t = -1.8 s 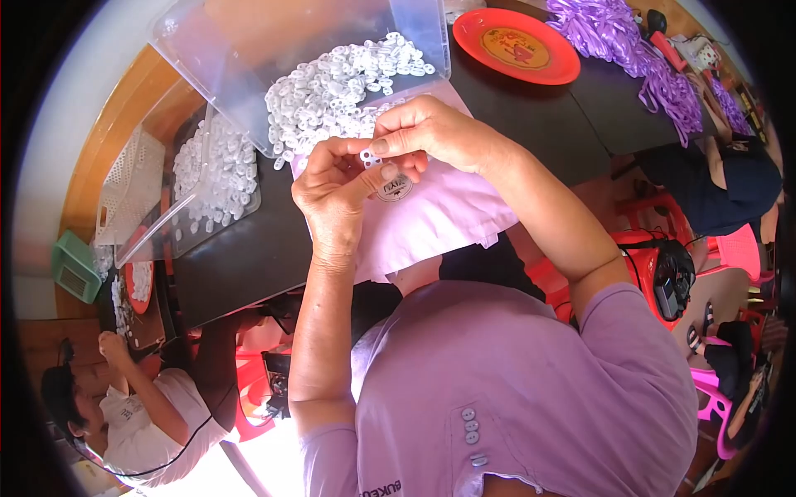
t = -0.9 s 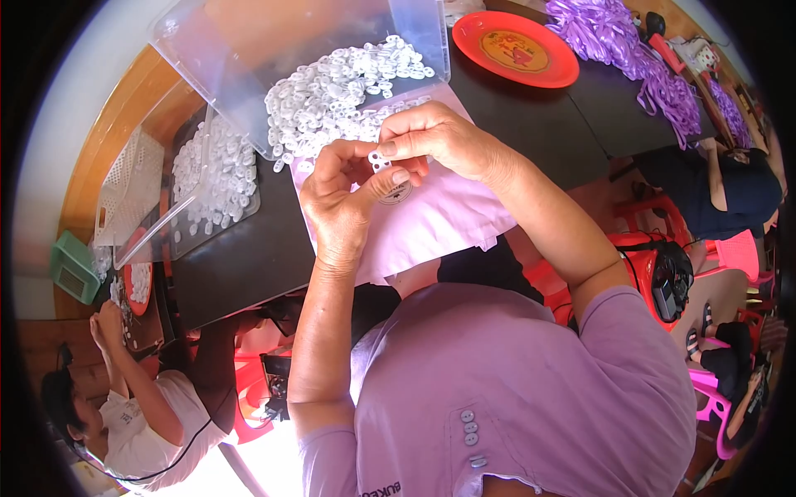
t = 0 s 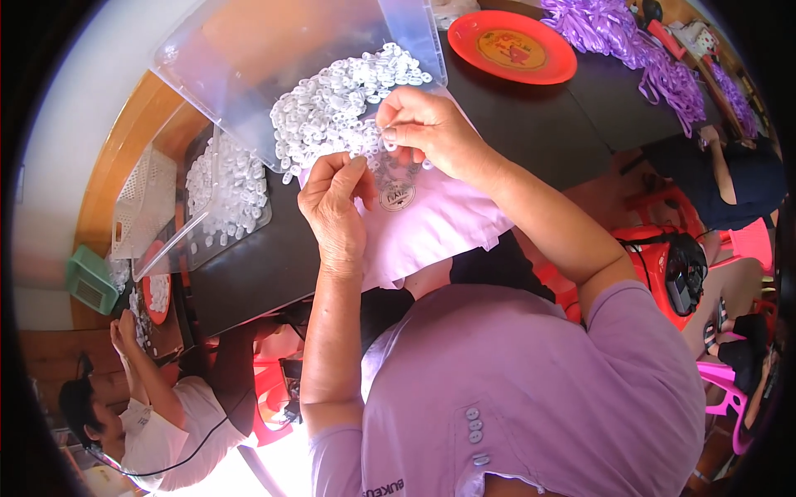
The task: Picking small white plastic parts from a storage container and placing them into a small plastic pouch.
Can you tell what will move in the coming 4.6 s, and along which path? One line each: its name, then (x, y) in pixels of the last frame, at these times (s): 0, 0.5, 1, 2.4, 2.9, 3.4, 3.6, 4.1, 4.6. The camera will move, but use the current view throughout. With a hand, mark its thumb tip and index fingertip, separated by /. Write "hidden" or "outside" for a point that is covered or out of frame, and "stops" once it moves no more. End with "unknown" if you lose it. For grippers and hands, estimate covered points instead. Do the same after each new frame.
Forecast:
small white two-hole plastic part: (389, 143) (374, 150) (372, 151) (371, 143) (370, 144) (371, 143) (369, 146) (370, 147) (375, 157)
left hand: (355, 160)/(359, 162) (363, 157)/(368, 161) (365, 156)/(371, 164) (360, 157)/(366, 163) (361, 157)/(366, 163) (359, 156)/(365, 163) (362, 156)/(367, 162) (371, 161)/(360, 150) (374, 164)/(367, 152)
right hand: (383, 135)/(382, 138) (378, 147)/(383, 142) (379, 150)/(386, 144) (379, 148)/(366, 138) (378, 147)/(363, 138) (379, 142)/(373, 134) (378, 147)/(370, 140) (377, 142)/(370, 138) (377, 147)/(376, 151)

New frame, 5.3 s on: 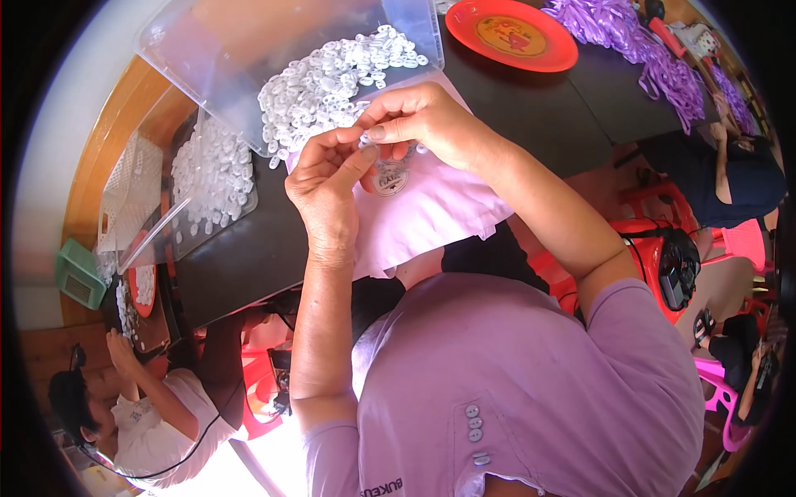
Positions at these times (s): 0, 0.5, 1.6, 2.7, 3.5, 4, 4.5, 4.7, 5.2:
small white two-hole plastic part: (366, 140) (363, 147) (369, 147) (373, 144) (375, 157) (377, 145) (380, 149) (383, 153) (382, 144)
left hand: (372, 149)/(359, 131) (382, 156)/(361, 134) (390, 157)/(368, 138) (390, 155)/(368, 134) (397, 162)/(371, 151) (399, 157)/(371, 142) (398, 157)/(373, 143) (400, 159)/(375, 151) (398, 152)/(378, 138)
right hand: (369, 135)/(365, 135) (368, 140)/(375, 146) (374, 140)/(384, 151) (374, 130)/(382, 148) (376, 146)/(384, 163) (383, 130)/(383, 146) (386, 139)/(389, 157) (388, 142)/(393, 159) (387, 132)/(389, 152)

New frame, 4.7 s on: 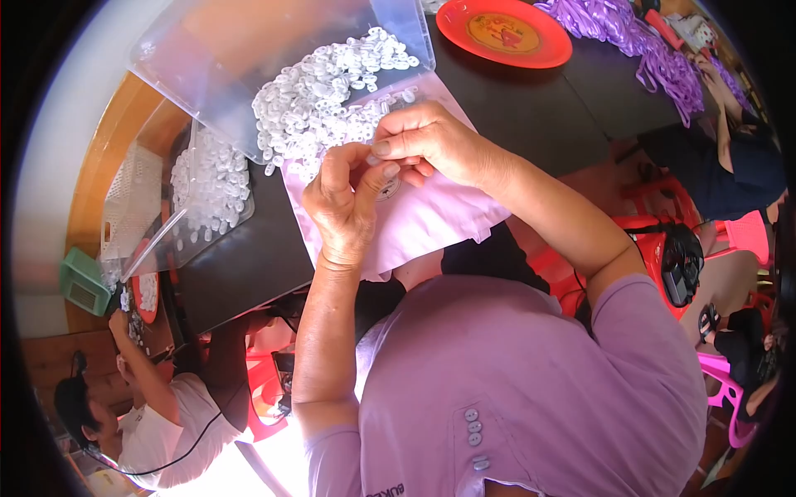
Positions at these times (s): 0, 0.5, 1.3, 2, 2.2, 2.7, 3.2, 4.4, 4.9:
left hand: (391, 164)/(365, 157) (388, 157)/(367, 144) (177, 156)/(168, 168) (330, 205)/(324, 205) (329, 193)/(324, 194) (330, 204)/(325, 202) (327, 197)/(324, 195) (339, 152)/(338, 147) (335, 136)/(340, 141)
right hand: (377, 147)/(383, 164) (376, 137)/(379, 157) (413, 90)/(410, 111) (403, 117)/(410, 135) (397, 127)/(405, 141) (364, 146)/(387, 150) (348, 143)/(369, 146) (354, 121)/(360, 117) (358, 124)/(363, 119)

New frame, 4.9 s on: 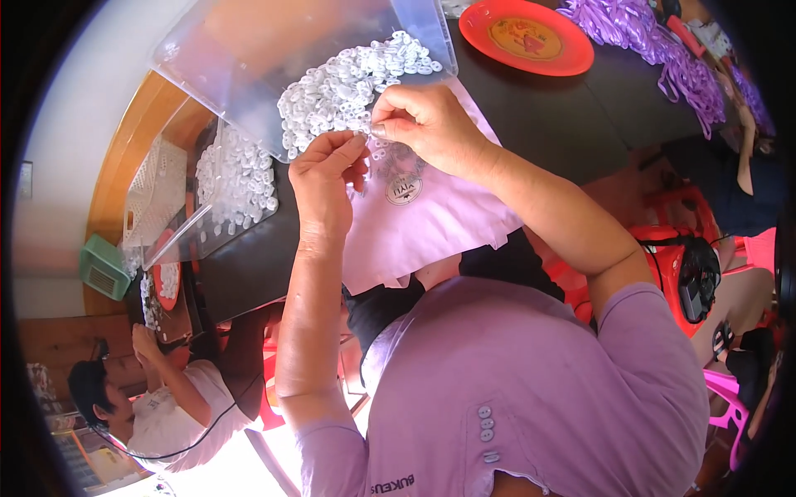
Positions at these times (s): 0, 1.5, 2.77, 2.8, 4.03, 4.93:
small white plastic shell: (364, 135) (364, 160) (362, 155) (362, 154) (355, 159) (363, 144)
left hand: (355, 140)/(360, 145) (364, 164)/(366, 164) (361, 159)/(366, 160) (360, 159)/(364, 160) (353, 161)/(356, 163) (360, 149)/(363, 152)
right hand: (378, 128)/(382, 124) (377, 153)/(378, 147) (373, 149)/(377, 142) (373, 149)/(377, 142) (471, 125)/(476, 121) unknown

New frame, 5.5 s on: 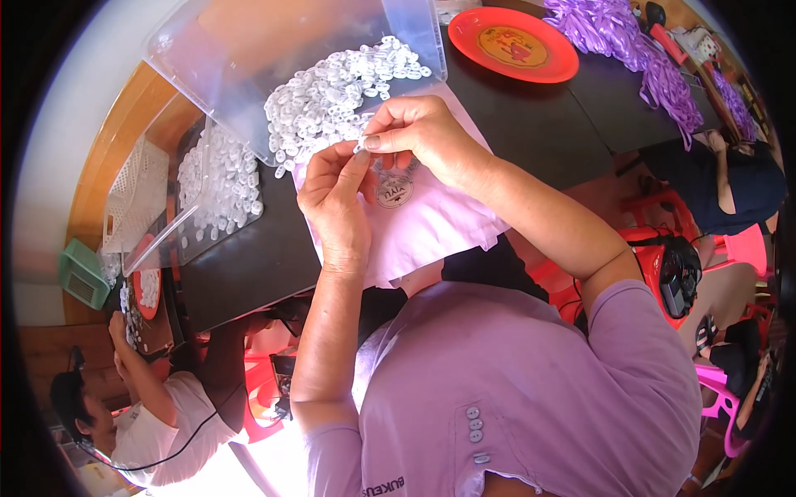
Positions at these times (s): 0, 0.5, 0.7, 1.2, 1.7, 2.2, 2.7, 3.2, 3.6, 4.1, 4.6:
small white plastic shell: (359, 147) (371, 158) (366, 158) (374, 163) (372, 178) (370, 172) (369, 175) (372, 170) (152, 154) hidden hidden
small white plastic insert: (362, 142) (371, 154) (367, 155) (373, 159) (371, 174) (369, 168) (368, 173) (371, 167) (152, 153) hidden hidden
left hand: (361, 154)/(357, 149) (383, 166)/(367, 143) (380, 166)/(362, 145) (395, 169)/(371, 150) (396, 180)/(367, 167) (391, 179)/(361, 161) (395, 176)/(365, 159) (387, 176)/(361, 160) (167, 152)/(150, 155) (380, 189)/(376, 183) (357, 169)/(361, 169)
right hand: (369, 139)/(371, 143) (373, 144)/(379, 154) (371, 150)/(382, 160) (377, 150)/(387, 168) (373, 167)/(383, 184) (372, 156)/(383, 176) (370, 164)/(385, 184) (371, 150)/(381, 172) (406, 100)/(409, 123) (398, 126)/(411, 146) (393, 146)/(402, 141)

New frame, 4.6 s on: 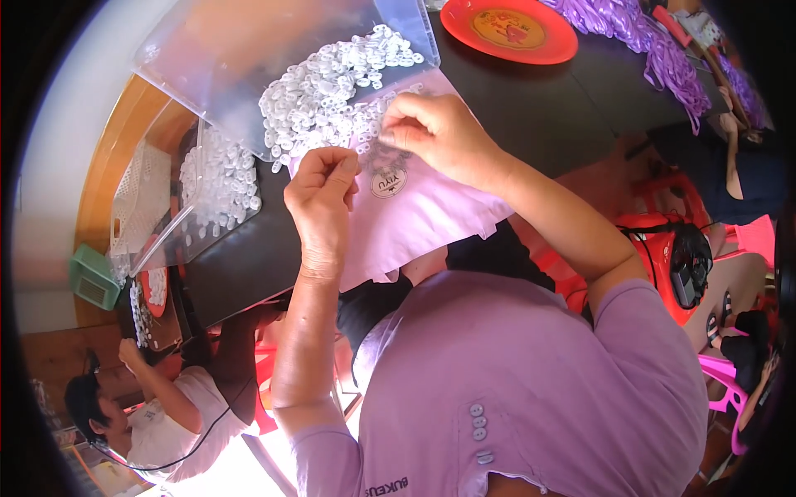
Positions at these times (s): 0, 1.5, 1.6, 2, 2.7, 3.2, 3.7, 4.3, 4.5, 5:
small white plastic shell: hidden hidden (325, 138) (348, 139) (336, 143) (335, 145) (333, 147) (341, 141) (335, 148) (338, 148)
left hand: (348, 161)/(353, 161) (321, 147)/(326, 150) (318, 141)/(326, 139) (344, 143)/(347, 144) (326, 146)/(334, 147) (330, 148)/(337, 148) (331, 150)/(336, 156) (336, 147)/(341, 148) (334, 149)/(341, 153) (332, 152)/(337, 154)
right hand: (383, 136)/(392, 131) (347, 122)/(351, 123) (345, 126)/(349, 125) (346, 126)/(348, 125) (347, 136)/(346, 130) (349, 133)/(347, 128) (345, 142)/(343, 137) (353, 133)/(353, 127) (345, 141)/(346, 136) (423, 131)/(427, 128)

